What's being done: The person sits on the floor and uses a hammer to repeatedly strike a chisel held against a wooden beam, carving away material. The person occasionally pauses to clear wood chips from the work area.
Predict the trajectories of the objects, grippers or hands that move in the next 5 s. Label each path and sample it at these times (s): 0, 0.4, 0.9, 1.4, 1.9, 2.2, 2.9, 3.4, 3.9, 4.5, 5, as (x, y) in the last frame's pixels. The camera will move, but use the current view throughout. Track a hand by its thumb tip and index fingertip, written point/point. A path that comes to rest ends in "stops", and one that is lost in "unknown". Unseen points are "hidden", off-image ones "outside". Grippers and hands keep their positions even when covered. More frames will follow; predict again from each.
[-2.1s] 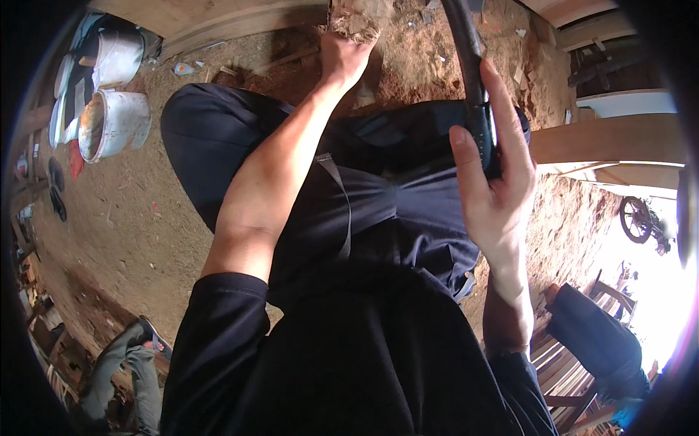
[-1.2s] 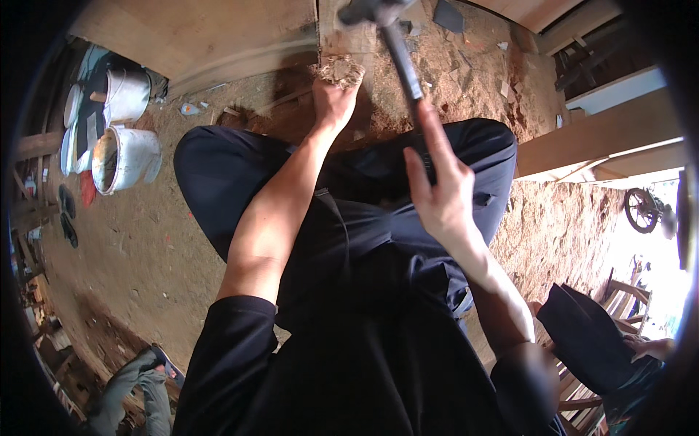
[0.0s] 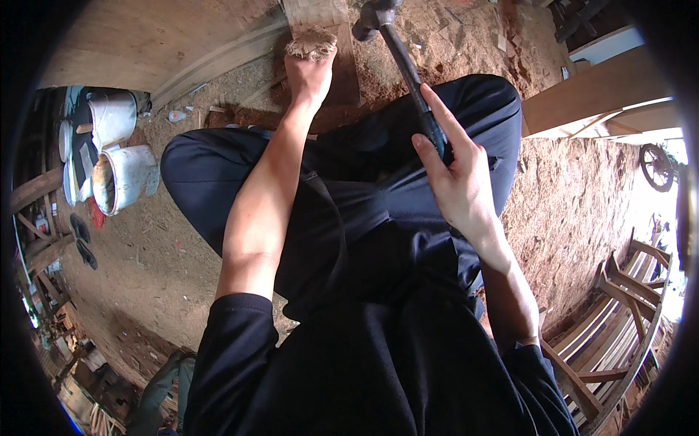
ball-peen hammer with dark grip: (407, 71) (425, 51) (365, 41) (384, 54) (385, 70) (365, 61) (373, 63) (413, 80) (408, 89) stops
chisel with frayed wooden handle: (311, 47) (312, 46) (312, 49) (310, 48) (310, 47) (310, 47) (310, 51) (306, 47) (307, 46) (299, 66) (305, 69)
left hand: (336, 45)/(328, 39) (337, 47)/(328, 39) (331, 45)/(328, 46) (331, 43)/(328, 44) (336, 44)/(325, 35) (331, 43)/(325, 42) (330, 49)/(327, 50) (332, 42)/(322, 34) (335, 40)/(320, 39) (325, 61)/(318, 64) (332, 62)/(319, 59)
right hand: (420, 141)/(428, 89) (425, 129)/(435, 56) (388, 119)/(381, 55) (399, 129)/(400, 63) (401, 143)/(404, 82) (389, 129)/(381, 70) (395, 138)/(388, 79) (414, 142)/(424, 99) (408, 140)/(418, 103) stops

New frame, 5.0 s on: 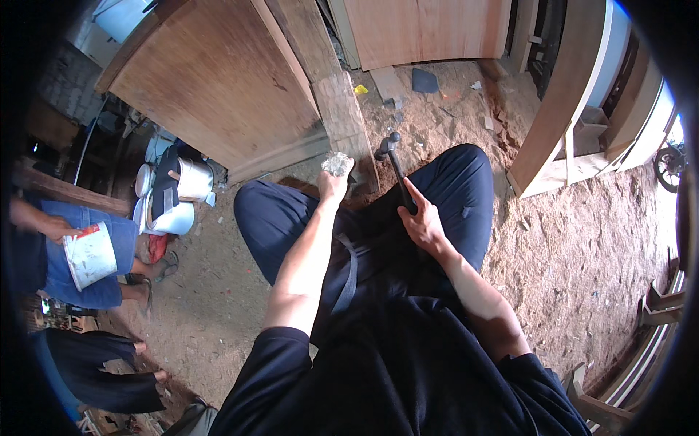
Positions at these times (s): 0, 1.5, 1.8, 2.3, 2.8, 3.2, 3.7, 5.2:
ball-peen hammer with dark grip: (399, 172) (401, 173) (400, 175) (407, 169) (406, 164) (402, 150) (377, 167) (399, 172)
chisel with frayed wooden handle: (337, 166) (329, 167) (339, 161) (371, 161) (376, 155) (382, 152) (349, 162) (336, 161)
left hand: (354, 160)/(347, 159) (343, 162)/(340, 162) (350, 154)/(349, 155) (379, 157)/(368, 150) (380, 160)/(365, 150) (381, 159)/(378, 167) (362, 154)/(358, 152) (351, 156)/(348, 154)
right hand: (402, 209)/(408, 178) (403, 209)/(409, 178) (403, 210)/(410, 180) (406, 203)/(416, 173) (406, 203)/(418, 170) (406, 197)/(417, 161) (394, 206)/(390, 175) (403, 212)/(409, 178)

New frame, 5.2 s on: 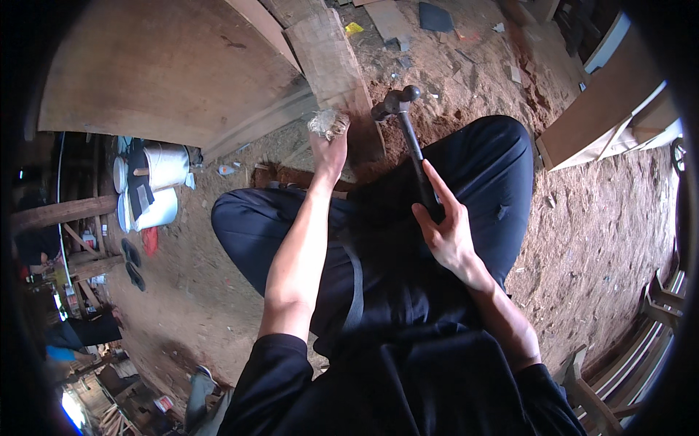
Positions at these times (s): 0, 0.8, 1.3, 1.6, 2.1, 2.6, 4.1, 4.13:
ball-peen hammer with dark grip: (415, 150) (409, 144) (395, 138) (365, 141) (378, 138) (358, 141) (363, 137) (361, 128)
right hand: (420, 207)/(429, 160) (417, 198)/(421, 152) (409, 198)/(411, 145) (402, 196)/(387, 147) (409, 195)/(397, 146) (399, 189)/(374, 143) (399, 191)/(380, 141) (398, 188)/(380, 135)

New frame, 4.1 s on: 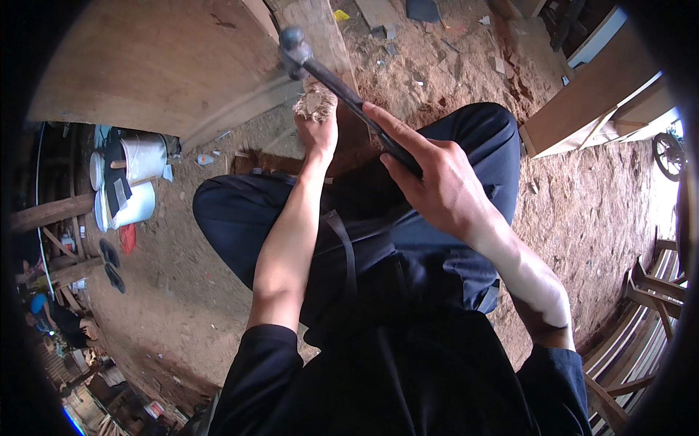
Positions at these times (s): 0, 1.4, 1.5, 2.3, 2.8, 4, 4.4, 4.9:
ball-peen hammer with dark grip: (356, 104) (364, 132) (371, 112) (391, 103) (399, 106) (365, 106) (357, 103) (351, 108)
chisel with frayed wooden handle: (315, 105) (322, 109) (338, 112) (370, 136) (378, 134) (354, 146) (342, 142) (337, 145)
left hand: (333, 98)/(329, 96) (340, 101)/(337, 100) (357, 112)/(354, 105) (438, 377)/(475, 346) (549, 389)/(563, 375) (264, 194)/(261, 183) (295, 176)/(292, 163) (341, 174)/(340, 134)
right hand: (394, 165)/(376, 111) (382, 180)/(382, 130) (374, 168)/(385, 130) (370, 146)/(389, 123) (374, 141)/(390, 132) (356, 157)/(374, 127) (346, 158)/(362, 127) (339, 159)/(359, 127)

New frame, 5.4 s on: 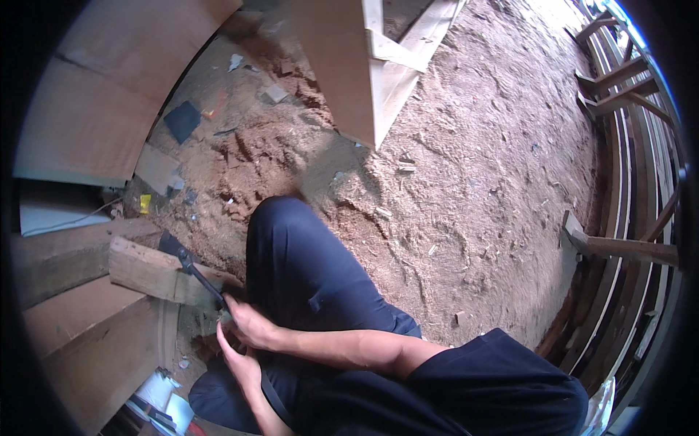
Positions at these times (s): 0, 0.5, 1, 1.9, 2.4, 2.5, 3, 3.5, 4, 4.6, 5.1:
ball-peen hammer with dark grip: (210, 287) (207, 288) (207, 284) (221, 284) (223, 284) (223, 284) (227, 285) (229, 280) (230, 286) (230, 287) (239, 287)
chisel with frayed wooden handle: (226, 320) (222, 323) (221, 319) (220, 313) (218, 315) (215, 317) (203, 320) (198, 323) stops
left hand: (250, 340)/(219, 321) (250, 340)/(217, 320) (240, 330)/(220, 316) (229, 318)/(219, 309) (226, 317)/(216, 309) (223, 316)/(213, 309) (208, 319)/(200, 313) (202, 321)/(197, 315) (205, 321)/(200, 315) (205, 322)/(194, 317) (201, 331)/(190, 319)
right hand: (232, 325)/(226, 296) (230, 327)/(221, 301) (229, 325)/(225, 295) (227, 326)/(224, 277) (228, 325)/(223, 275) (227, 325)/(222, 274) (230, 321)/(226, 280) (233, 317)/(228, 278) (232, 321)/(231, 279) (232, 321)/(233, 279) (231, 324)/(226, 281)

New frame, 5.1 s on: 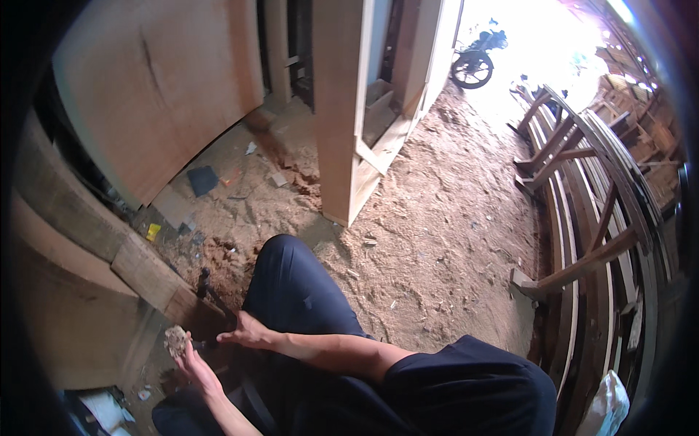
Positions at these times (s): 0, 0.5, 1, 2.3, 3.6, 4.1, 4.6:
ball-peen hammer with dark grip: (227, 313) (230, 320) (231, 315) (234, 314) (224, 315) (224, 314) (209, 314)
chisel with frayed wooden handle: (177, 341) (154, 340) (163, 324) (180, 327) stops
left hand: (181, 345)/(170, 336) (166, 334)/(155, 329) (171, 319)/(166, 313) (191, 317)/(185, 317) (188, 317)/(184, 318) stops
right hand: (215, 342)/(215, 308) (216, 335)/(225, 322) (220, 329)/(231, 319) (231, 329)/(231, 323) (226, 330)/(220, 320) (227, 331)/(219, 320) (222, 338)/(204, 313)

